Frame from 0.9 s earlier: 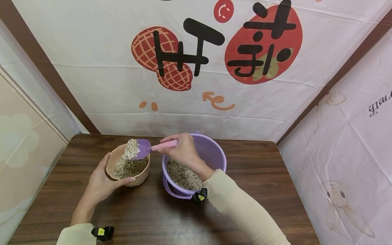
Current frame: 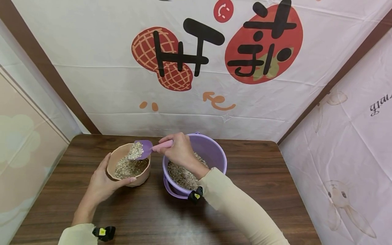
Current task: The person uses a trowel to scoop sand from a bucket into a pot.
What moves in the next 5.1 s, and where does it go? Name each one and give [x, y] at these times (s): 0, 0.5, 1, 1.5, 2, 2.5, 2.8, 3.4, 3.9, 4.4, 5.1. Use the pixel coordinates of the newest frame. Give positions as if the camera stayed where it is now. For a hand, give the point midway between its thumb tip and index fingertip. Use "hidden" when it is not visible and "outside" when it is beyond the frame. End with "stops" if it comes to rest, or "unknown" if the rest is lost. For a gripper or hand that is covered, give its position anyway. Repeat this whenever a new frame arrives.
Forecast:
purple trowel with pink handle: [151, 148] [155, 150] [158, 150] [158, 151] [169, 147] [188, 149] [198, 152] [213, 160] stops
right hand: [150, 146] [151, 147] [153, 148] [154, 149] [167, 148] [189, 150] [200, 154] [216, 163] stops

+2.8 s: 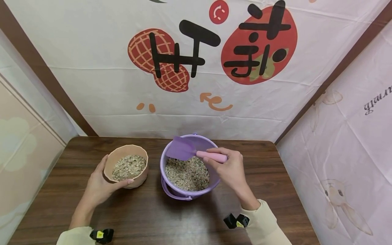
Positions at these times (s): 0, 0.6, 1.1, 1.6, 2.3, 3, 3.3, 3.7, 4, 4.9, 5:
purple trowel with pink handle: [195, 152] [210, 160] [211, 162] [211, 162] [211, 162] [211, 165] [213, 169] [210, 176] [208, 177] [201, 173] [200, 172]
right hand: [197, 155] [214, 163] [215, 164] [215, 165] [214, 165] [214, 167] [214, 170] [207, 175] [204, 175] [197, 171] [197, 171]

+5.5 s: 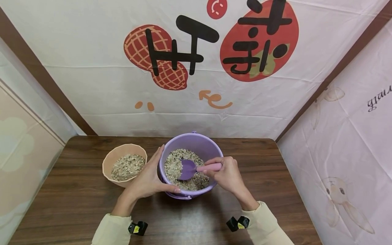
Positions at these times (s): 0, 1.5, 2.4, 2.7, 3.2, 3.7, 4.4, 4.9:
purple trowel with pink handle: [197, 169] [209, 164] [209, 164] [209, 164] [209, 164] [209, 164] [204, 164] [176, 160]
right hand: [195, 169] [214, 166] [213, 167] [214, 167] [213, 167] [214, 166] [208, 167] [181, 161]

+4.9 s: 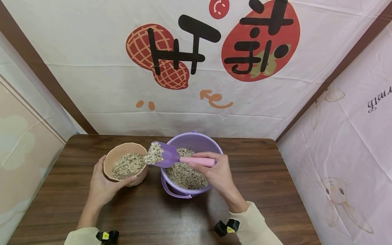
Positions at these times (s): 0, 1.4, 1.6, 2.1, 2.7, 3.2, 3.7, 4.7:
purple trowel with pink handle: [178, 159] [137, 158] [137, 158] [136, 159] [139, 161] [141, 158] [149, 156] [187, 160]
right hand: [182, 160] [137, 157] [135, 156] [134, 157] [135, 161] [139, 158] [149, 157] [192, 163]

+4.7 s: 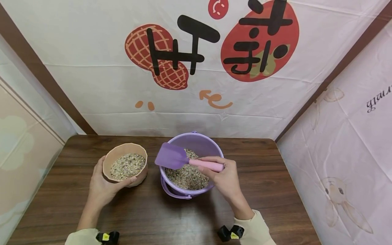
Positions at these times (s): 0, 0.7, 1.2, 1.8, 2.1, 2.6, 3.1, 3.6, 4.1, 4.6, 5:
purple trowel with pink handle: [187, 161] [211, 159] [211, 160] [211, 160] [211, 160] [211, 160] [210, 163] [208, 165] [204, 162] [200, 158] [197, 162]
left hand: [112, 165] [113, 165] [112, 165] [127, 158] [150, 162] [162, 167] unknown
right hand: [191, 163] [214, 162] [215, 163] [214, 163] [214, 163] [214, 164] [212, 164] [205, 164] [201, 161] [198, 157] [195, 161]

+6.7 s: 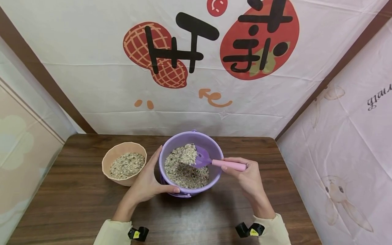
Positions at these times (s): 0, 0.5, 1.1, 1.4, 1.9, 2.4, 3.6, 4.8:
purple trowel with pink handle: [209, 161] [211, 163] [211, 163] [211, 163] [210, 163] [210, 163] [163, 156] [148, 157]
right hand: [215, 163] [216, 165] [216, 165] [216, 165] [215, 165] [215, 165] [167, 156] [149, 154]

